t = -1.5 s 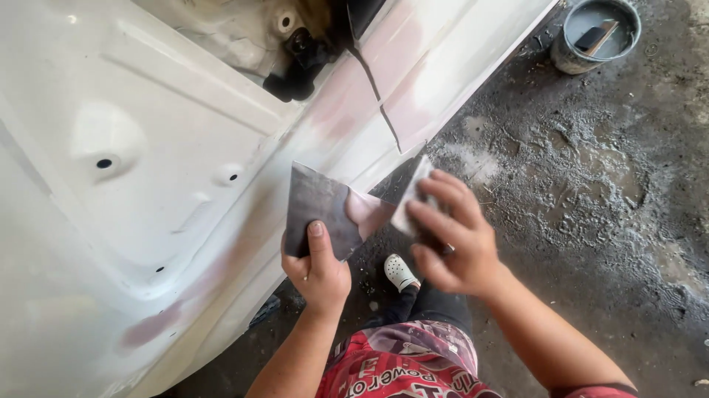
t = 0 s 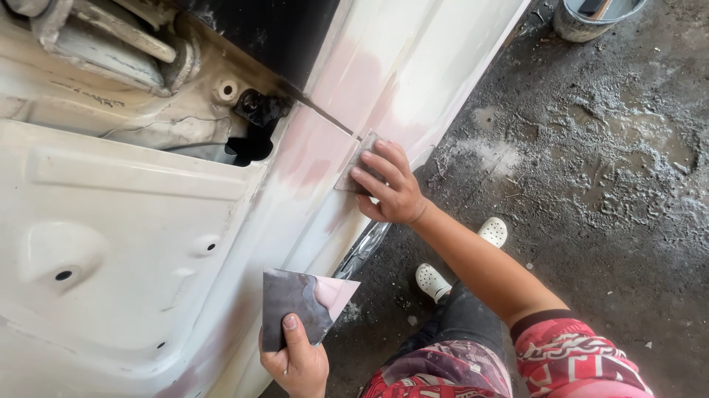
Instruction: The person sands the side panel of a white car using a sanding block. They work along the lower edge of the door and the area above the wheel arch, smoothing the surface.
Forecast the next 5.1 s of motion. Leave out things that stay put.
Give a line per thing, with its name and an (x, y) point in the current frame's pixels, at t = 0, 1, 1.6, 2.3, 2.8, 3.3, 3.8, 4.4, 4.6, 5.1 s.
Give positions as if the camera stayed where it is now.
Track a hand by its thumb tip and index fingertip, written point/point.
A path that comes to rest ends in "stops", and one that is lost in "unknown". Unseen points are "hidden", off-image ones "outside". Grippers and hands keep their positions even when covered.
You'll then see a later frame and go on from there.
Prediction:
large metal putty plate with pink filler: (302, 306) (300, 301) (305, 273) (257, 318) (270, 320) (286, 314) (291, 311) (295, 313) stops
small gray metal putty spreader: (361, 166) (356, 183) (422, 252) (370, 215) (357, 178) (359, 180) (370, 185) (359, 187) (364, 188) (376, 189)
left hand: (290, 316)/(292, 302) (287, 314)/(295, 302) (286, 298)/(294, 268) (242, 357)/(220, 315) (255, 352)/(245, 315) (272, 343)/(257, 313) (275, 338)/(264, 306) (278, 341)/(267, 308) stops
right hand: (359, 192)/(353, 170) (357, 210)/(344, 192) (423, 292)/(412, 245) (369, 242)/(365, 213) (352, 203)/(356, 178) (358, 208)/(360, 180) (369, 215)/(367, 186) (353, 213)/(352, 191) (354, 216)/(355, 194) (372, 218)/(376, 189)

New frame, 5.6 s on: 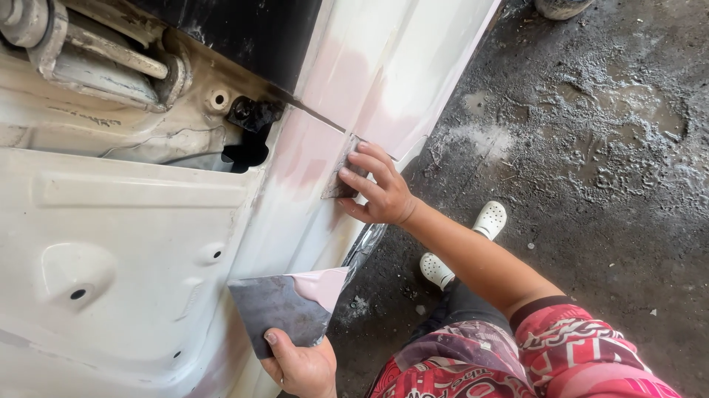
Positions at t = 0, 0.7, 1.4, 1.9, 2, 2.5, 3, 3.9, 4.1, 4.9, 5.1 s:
large metal putty plate with pink filler: (288, 307) (326, 283) (298, 294) (294, 301) (295, 300) (348, 282) (334, 293) (336, 287) (336, 286) (341, 287) (335, 285)
small gray metal putty spreader: (347, 170) (380, 303) (365, 168) (333, 160) (334, 157) (373, 232) (359, 157) (336, 122) (331, 122) (386, 252) (367, 265)
left hand: (272, 334)/(262, 302) (310, 289)/(302, 265) (277, 303)/(274, 281) (272, 312)/(271, 289) (272, 311)/(274, 289) (329, 278)/(338, 264) (312, 284)/(321, 267) (313, 281)/(319, 262) (314, 279)/(319, 258) (317, 285)/(321, 265) (338, 299)/(335, 276)
right hand: (342, 197)/(341, 171) (407, 316)/(369, 290) (375, 175)/(369, 160) (340, 162)/(332, 148) (344, 161)/(333, 148) (376, 219)/(370, 211) (364, 163)/(364, 151) (344, 124)/(346, 119) (336, 122)/(337, 114) (409, 279)/(383, 271) (377, 309)/(365, 287)

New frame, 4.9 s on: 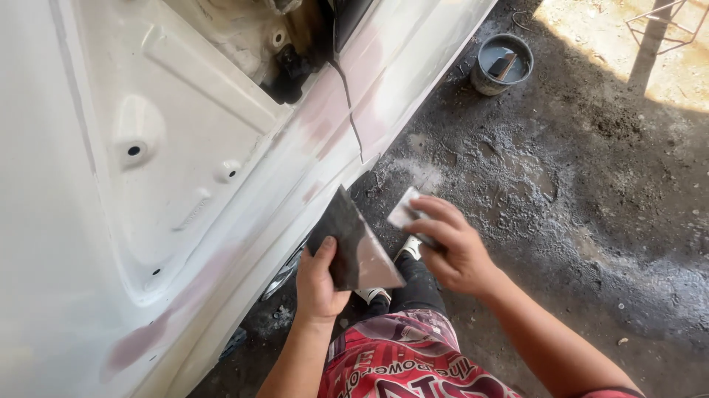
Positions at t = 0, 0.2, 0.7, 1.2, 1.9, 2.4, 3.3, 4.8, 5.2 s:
large metal putty plate with pink filler: (351, 245) (363, 234) (341, 234) (317, 217) (298, 235) (317, 236) (322, 239) (329, 237) (327, 217)
small gray metal putty spreader: (411, 214) (399, 220) (380, 255) (420, 203) (393, 105) (395, 84) (394, 76) (391, 104) (404, 157)
left hand: (329, 238)/(335, 222) (364, 246)/(363, 226) (337, 235)/(330, 210) (299, 226)/(299, 205) (285, 240)/(280, 228) (302, 241)/(299, 229) (307, 239)/(306, 231) (313, 239)/(313, 229) (309, 219)/(309, 206)
right hand: (426, 243)/(407, 230) (398, 262)/(394, 238) (400, 303)/(382, 284) (416, 239)/(415, 201) (385, 132)/(388, 106) (375, 111)/(389, 85) (382, 105)/(391, 76) (375, 132)/(379, 109) (414, 178)/(397, 156)

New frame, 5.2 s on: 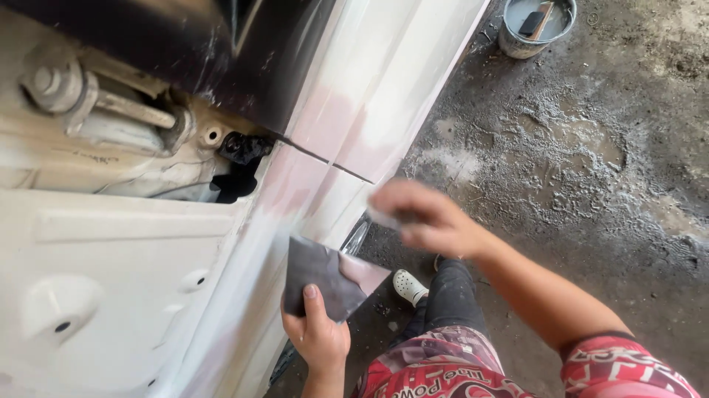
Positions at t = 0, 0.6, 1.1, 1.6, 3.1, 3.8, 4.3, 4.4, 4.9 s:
large metal putty plate with pink filler: (329, 279) (300, 285) (279, 318) (292, 302) (307, 302) (316, 287) (340, 330) (340, 337) (363, 303)
small gray metal putty spreader: (390, 216) (363, 255) (361, 159) (360, 141) (358, 145) (357, 313) (366, 313) (370, 321) (432, 279)
left hand: (310, 287)/(310, 269) (289, 302)/(290, 283) (265, 330)/(263, 307) (278, 317)/(275, 304) (289, 314)/(295, 301) (301, 298)/(298, 272) (340, 338)/(333, 320) (339, 346)/(330, 328) (342, 314)/(335, 292)
right hand: (404, 238)/(382, 216) (368, 301)/(351, 281) (353, 188)/(348, 172) (348, 171)/(345, 155) (346, 175)/(343, 160) (386, 349)/(356, 321) (378, 361)/(352, 340) (384, 372)/(355, 351) (461, 309)/(429, 289)

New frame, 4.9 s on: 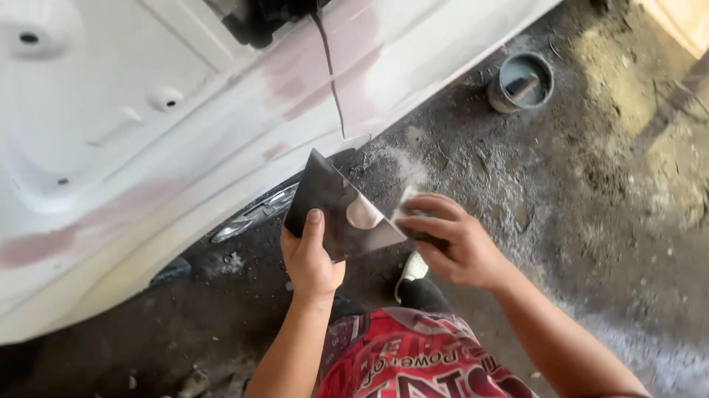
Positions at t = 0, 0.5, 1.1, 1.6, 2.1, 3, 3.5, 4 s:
large metal putty plate with pink filler: (339, 212) (322, 214) (330, 243) (340, 235) (340, 240) (379, 230) (399, 188) (391, 178)
small gray metal putty spreader: (413, 217) (393, 215) (394, 79) (400, 94) (409, 81) (443, 130) (430, 92) (412, 39)
left hand: (315, 212)/(317, 192) (314, 228)/(309, 220) (314, 246)/(314, 241) (325, 238)/(329, 235) (324, 244)/(327, 239) (367, 229)/(361, 225) (389, 184)/(387, 181) (381, 174)/(382, 170)
right hand: (424, 250)/(406, 223) (396, 245)/(387, 222) (381, 106)/(374, 88) (390, 120)/(382, 98) (391, 111)/(383, 93) (442, 152)/(435, 136) (432, 112)/(422, 105) (416, 64)/(400, 63)

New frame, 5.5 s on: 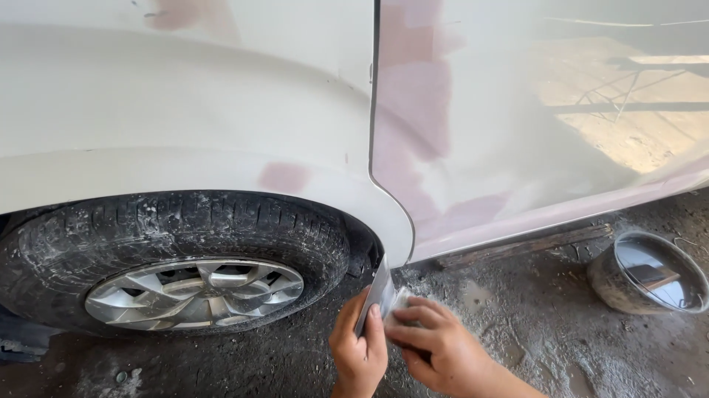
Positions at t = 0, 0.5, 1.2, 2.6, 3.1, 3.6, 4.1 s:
large metal putty plate with pink filler: (377, 296) (370, 297) (339, 288) (342, 284) (345, 286) (347, 286) (344, 273)
small gray metal putty spreader: (402, 310) (420, 309) (385, 320) (472, 158) (466, 112) (465, 166) (401, 288)
left hand: (373, 308)/(371, 291) (350, 291)/(353, 277) (331, 299)/(336, 290) (321, 284)/(322, 270) (324, 287)/(327, 276) (326, 286)/(328, 274) (322, 273)/(322, 256)
right hand: (409, 351)/(389, 326) (430, 341)/(410, 308) (391, 350)/(379, 321) (470, 178)/(465, 151) (470, 143)/(451, 108) (464, 188)/(450, 162) (413, 310)/(395, 291)

